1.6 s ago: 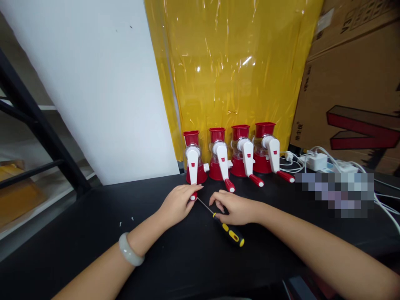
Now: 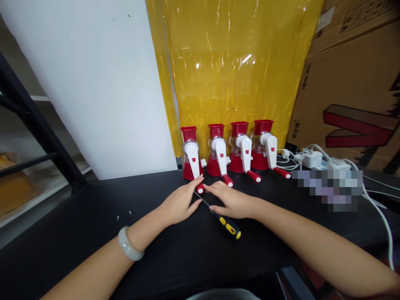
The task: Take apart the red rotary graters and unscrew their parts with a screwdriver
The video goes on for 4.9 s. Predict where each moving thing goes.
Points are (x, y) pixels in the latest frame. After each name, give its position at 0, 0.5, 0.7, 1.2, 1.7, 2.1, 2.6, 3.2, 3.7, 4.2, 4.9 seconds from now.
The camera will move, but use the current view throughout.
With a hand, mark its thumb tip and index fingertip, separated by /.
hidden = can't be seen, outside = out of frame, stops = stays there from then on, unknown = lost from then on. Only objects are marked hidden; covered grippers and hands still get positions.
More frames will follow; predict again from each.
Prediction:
black and yellow screwdriver: (221, 218) (221, 218) (221, 218) (221, 218) (221, 218) (221, 218) (221, 218) (221, 218) (221, 218) (205, 228) (199, 230)
left hand: (199, 200)/(204, 178) (200, 201)/(204, 178) (200, 201)/(203, 180) (199, 198)/(205, 184) (198, 194)/(201, 183) (197, 194)/(202, 184) (201, 194)/(205, 183) (194, 193)/(195, 184) (198, 197)/(201, 181) (201, 201)/(205, 184) (202, 206)/(205, 185)
right hand: (211, 210)/(201, 186) (212, 209)/(200, 187) (211, 209)/(200, 187) (212, 213)/(202, 187) (214, 221)/(204, 195) (213, 208)/(210, 200) (212, 204)/(217, 201) (213, 219)/(223, 210) (218, 227)/(229, 217) (216, 232)/(216, 220) (197, 177)/(195, 171)

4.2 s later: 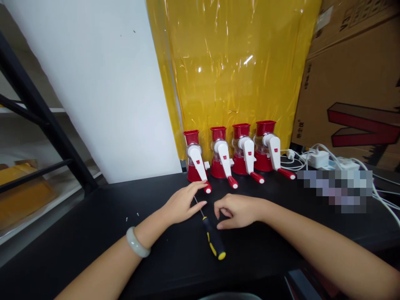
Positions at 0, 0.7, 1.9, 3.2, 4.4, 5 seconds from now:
black and yellow screwdriver: (209, 229) (203, 231) (203, 231) (228, 210) (258, 186) (274, 182)
red food pusher: (192, 137) (192, 137) (192, 131) (172, 142) (198, 152) (199, 151)
white crank with red grip: (199, 167) (195, 168) (181, 165) (152, 186) (168, 193) (170, 192)
metal grating drum: hidden hidden hidden (173, 160) (198, 172) (197, 169)
clear plastic grater housing: (193, 152) (193, 152) (194, 150) (178, 163) (200, 173) (198, 170)
red grater base with white knob: (196, 173) (196, 173) (196, 169) (183, 188) (199, 203) (198, 201)
left hand: (204, 203)/(209, 186) (206, 207)/(208, 187) (187, 180)/(181, 169) (173, 169)/(163, 158) (193, 183)/(185, 164) (186, 140)/(187, 131)
right hand: (220, 233)/(219, 221) (201, 179)/(198, 173) (182, 132)/(196, 121) (234, 215)/(233, 209) (258, 171)/(256, 172) (196, 158)/(188, 137)

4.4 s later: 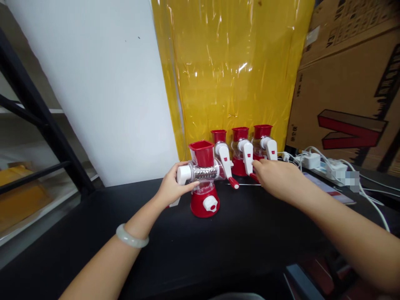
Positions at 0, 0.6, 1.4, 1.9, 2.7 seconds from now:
black and yellow screwdriver: (261, 185) (280, 179) stops
red food pusher: (202, 154) (205, 151) (204, 135) (195, 131) (179, 158)
left hand: (198, 183)/(190, 166) (194, 142)/(193, 133) (198, 145)/(197, 125) (200, 143)/(192, 121) (181, 160)/(176, 150)
right hand: (260, 172)/(257, 173) (203, 159)/(194, 140) (199, 128)/(203, 119) (195, 136)/(198, 111) (200, 164)/(194, 147)

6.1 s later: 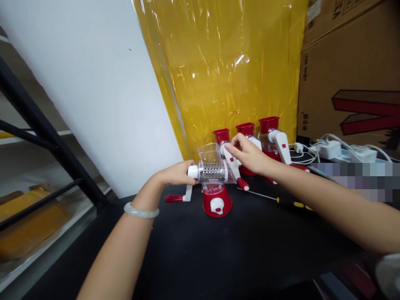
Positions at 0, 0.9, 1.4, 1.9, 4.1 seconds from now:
white crank with red grip: (188, 192) (183, 198) (184, 200) (185, 199) (172, 223)
metal grating drum: (213, 172) (213, 174) (213, 176) (213, 174) (213, 180)
left hand: (197, 184)/(199, 173) (197, 180)/(196, 172) (195, 181)/(194, 173) (194, 182)/(194, 173) (190, 201)/(189, 198)
right hand: (223, 146)/(230, 148) (217, 177)/(211, 170) (218, 178)/(212, 172) (217, 177)/(215, 174) (222, 173)/(219, 177)

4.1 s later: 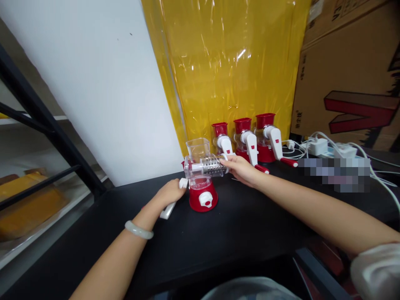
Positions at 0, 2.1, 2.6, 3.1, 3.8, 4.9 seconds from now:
white crank with red grip: (170, 207) (179, 212) stops
metal grating drum: (211, 167) (201, 164) (201, 167) (202, 167) hidden hidden
right hand: (219, 161)/(216, 165) (191, 154)/(191, 153) (195, 165)/(195, 163) (199, 148)/(198, 143) (186, 157)/(190, 143) (186, 155)/(190, 142)

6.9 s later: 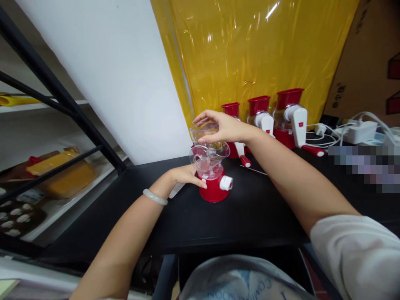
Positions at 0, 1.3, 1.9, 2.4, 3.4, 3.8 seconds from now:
clear plastic grater housing: (208, 150) (207, 149) (206, 148) (206, 149) (224, 123) (221, 128)
red grater base with white knob: (214, 187) (213, 187) (213, 186) (214, 186) (164, 153) (171, 157)
left hand: (208, 188)/(220, 161) (207, 187)/(219, 172) (207, 187)/(217, 175) (208, 186)/(218, 171) (166, 151)/(161, 141) (174, 154)/(168, 147)
right hand: (201, 143)/(195, 124) (202, 143)/(193, 118) (206, 139)/(194, 114) (208, 134)/(198, 112) (231, 96)/(226, 71) (225, 110)/(221, 79)

